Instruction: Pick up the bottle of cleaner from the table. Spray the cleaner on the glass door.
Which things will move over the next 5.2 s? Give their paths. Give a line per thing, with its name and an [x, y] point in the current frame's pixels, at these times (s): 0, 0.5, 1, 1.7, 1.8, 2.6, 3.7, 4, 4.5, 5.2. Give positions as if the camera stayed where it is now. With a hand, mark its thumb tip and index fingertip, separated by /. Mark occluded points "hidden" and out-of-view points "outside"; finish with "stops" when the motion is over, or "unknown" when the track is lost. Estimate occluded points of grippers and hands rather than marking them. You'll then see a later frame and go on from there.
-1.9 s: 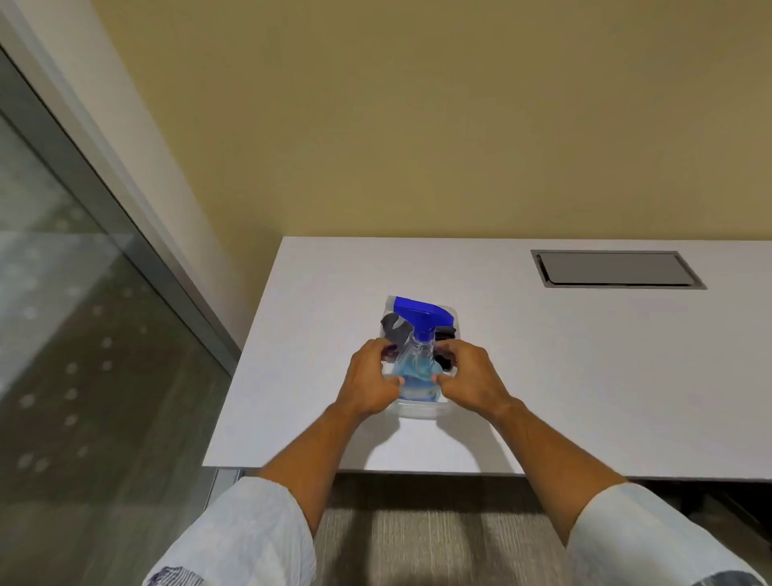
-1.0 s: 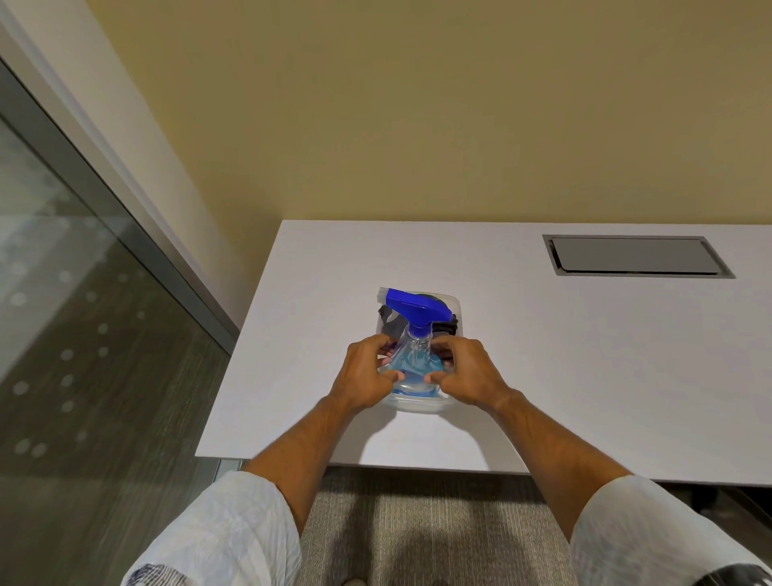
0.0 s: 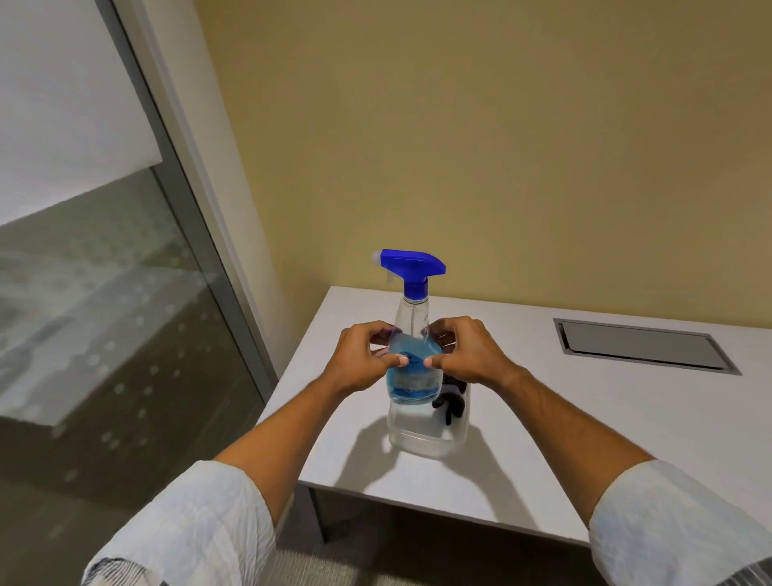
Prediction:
spray bottle of blue cleaner: [414, 335] [367, 342] [239, 417] outside hidden hidden hidden hidden hidden hidden
left hand: [405, 357]/[398, 334] [360, 368]/[350, 346] [219, 469]/[207, 427] outside unknown
right hand: [425, 363]/[426, 333] [384, 372]/[378, 339] [256, 458]/[252, 417] outside unknown

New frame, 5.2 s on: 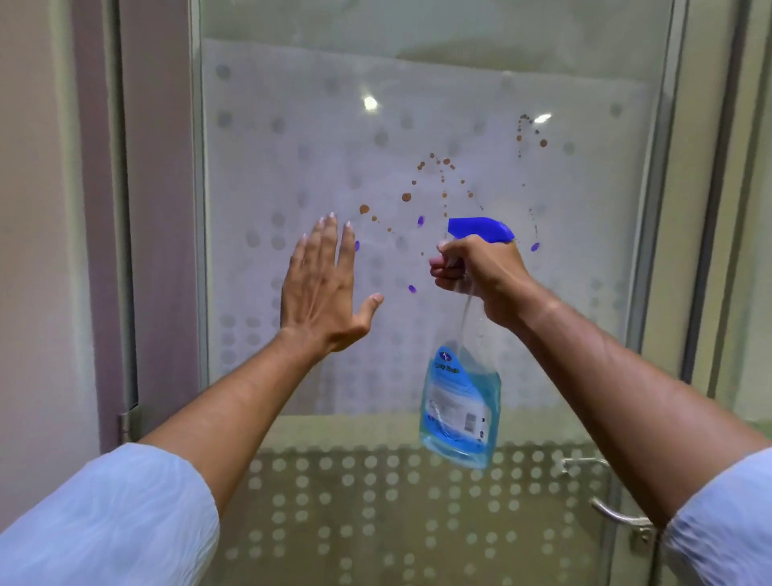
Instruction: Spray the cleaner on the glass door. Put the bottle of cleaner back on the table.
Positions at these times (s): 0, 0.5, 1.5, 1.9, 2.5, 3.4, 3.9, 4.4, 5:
spray bottle of blue cleaner: [466, 352] [451, 231] [565, 285] [567, 360] [620, 460] outside outside outside outside
left hand: [377, 289]/[341, 220] [373, 235]/[328, 154] [461, 288]/[429, 217] [521, 371]/[503, 317] [592, 496]/[592, 463] outside outside outside outside
right hand: [445, 249]/[439, 250] [442, 139]/[432, 133] [561, 194]/[548, 191] [561, 278]/[545, 265] [609, 381]/[591, 366] outside outside outside outside

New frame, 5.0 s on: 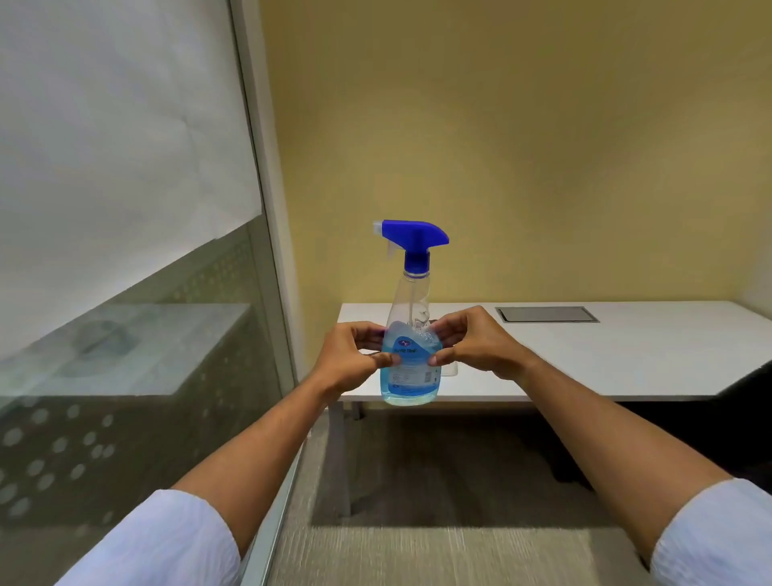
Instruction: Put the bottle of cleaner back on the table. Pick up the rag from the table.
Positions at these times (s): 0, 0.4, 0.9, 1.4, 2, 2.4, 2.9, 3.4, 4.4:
spray bottle of blue cleaner: [413, 323] [468, 312] [507, 307] [498, 313] [490, 329] [487, 331] [487, 332] [489, 326] [489, 326]
left hand: [401, 356]/[396, 337] [461, 336]/[459, 321] [502, 322]/[496, 312] [491, 324]/[486, 316] [485, 338]/[478, 332] [483, 341]/[476, 335] [483, 341]/[475, 335] [491, 335]/[468, 316] [442, 322]/[415, 307]
right hand: [431, 358]/[429, 340] [486, 338]/[481, 324] [520, 326]/[515, 316] [505, 327]/[503, 317] [496, 339]/[496, 331] [494, 342]/[494, 335] [493, 343]/[494, 335] [493, 337]/[502, 326] [441, 324]/[451, 310]

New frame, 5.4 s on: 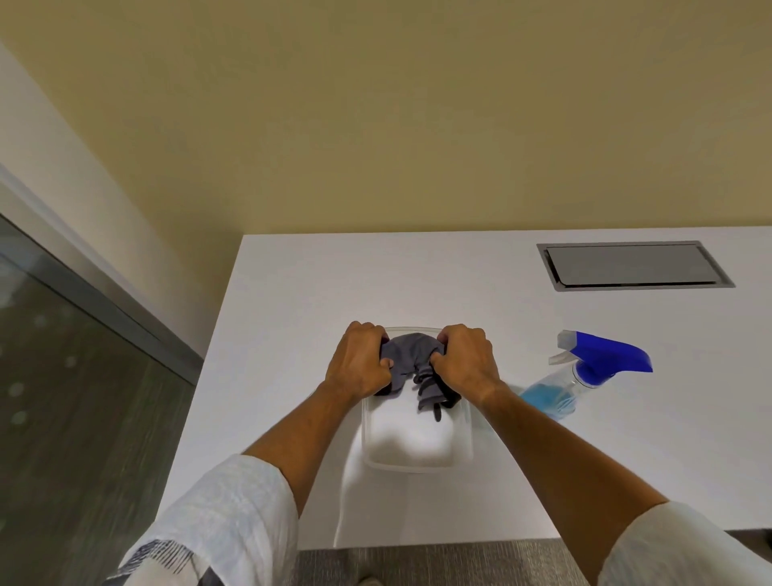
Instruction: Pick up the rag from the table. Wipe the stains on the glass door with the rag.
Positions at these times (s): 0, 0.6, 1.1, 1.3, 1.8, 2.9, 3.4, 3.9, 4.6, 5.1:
dark gray rag: [414, 364] [434, 372] [445, 398] [472, 414] [500, 449] [530, 397] [502, 451] outside hidden hidden
left hand: [387, 357]/[382, 341] [395, 351]/[407, 334] [426, 338]/[461, 304] [469, 336]/[526, 290] [585, 385]/[567, 267] [476, 345]/[427, 290] [376, 374]/[318, 322] [26, 551]/outside unknown
right hand: [435, 351]/[440, 348] [460, 372]/[463, 361] [471, 363]/[463, 326] [489, 334]/[472, 271] [527, 352]/[516, 314] [586, 335]/[579, 301] [605, 331]/[612, 288] [507, 367]/[505, 307] unknown

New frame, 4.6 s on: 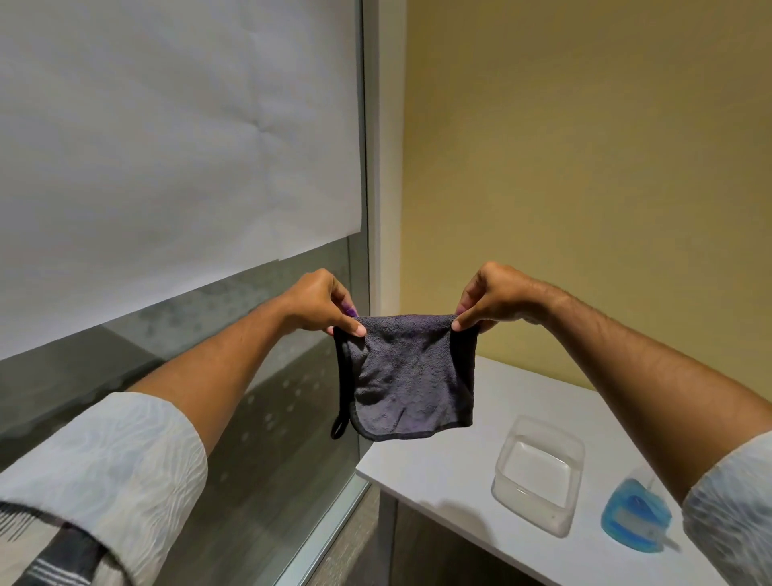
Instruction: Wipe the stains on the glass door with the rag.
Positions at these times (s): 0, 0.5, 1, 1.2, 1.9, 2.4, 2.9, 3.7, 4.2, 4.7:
dark gray rag: [408, 376] [336, 422] outside outside hidden hidden hidden hidden hidden hidden
left hand: [361, 335]/[350, 326] [267, 387]/[246, 379] outside unknown
right hand: [456, 331]/[459, 322] [387, 350]/[390, 334] [139, 514]/[141, 480] outside unknown

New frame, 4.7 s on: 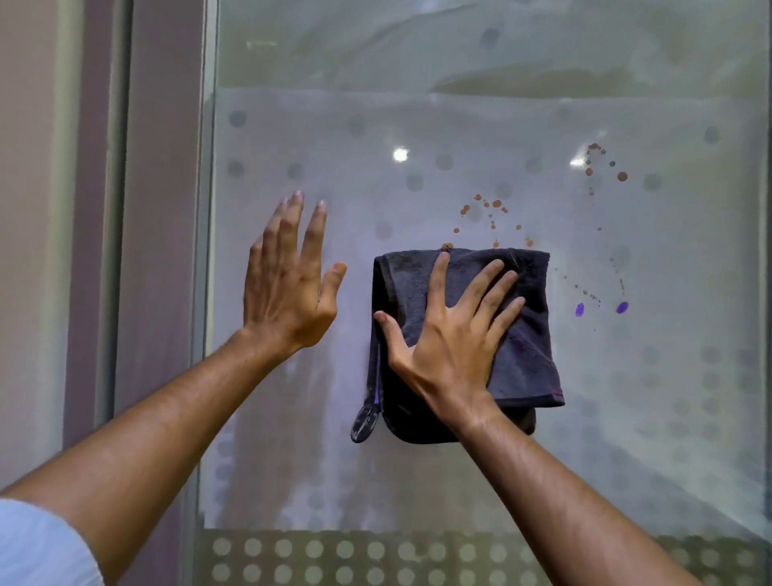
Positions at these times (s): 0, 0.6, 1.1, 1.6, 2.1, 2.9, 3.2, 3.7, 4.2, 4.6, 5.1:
dark gray rag: [462, 341] [524, 304] [477, 261] [517, 326] [447, 332] [463, 375] [602, 345] [578, 350] [627, 282] [615, 202] [612, 234]
left hand: [338, 265]/[316, 204] [324, 273]/[300, 212] [323, 273]/[300, 210] [319, 272]/[300, 211] [321, 273]/[300, 210] [327, 278]/[308, 214] [353, 273]/[333, 206] stops
right hand: [385, 313]/[448, 257] [487, 276]/[520, 226] [423, 252]/[431, 191] [475, 325]/[469, 266] [396, 345]/[385, 288] [429, 375]/[411, 326] [565, 335]/[585, 273] [542, 344]/[546, 283] [601, 250]/[638, 204] [585, 161]/[614, 122] [593, 183]/[629, 161]

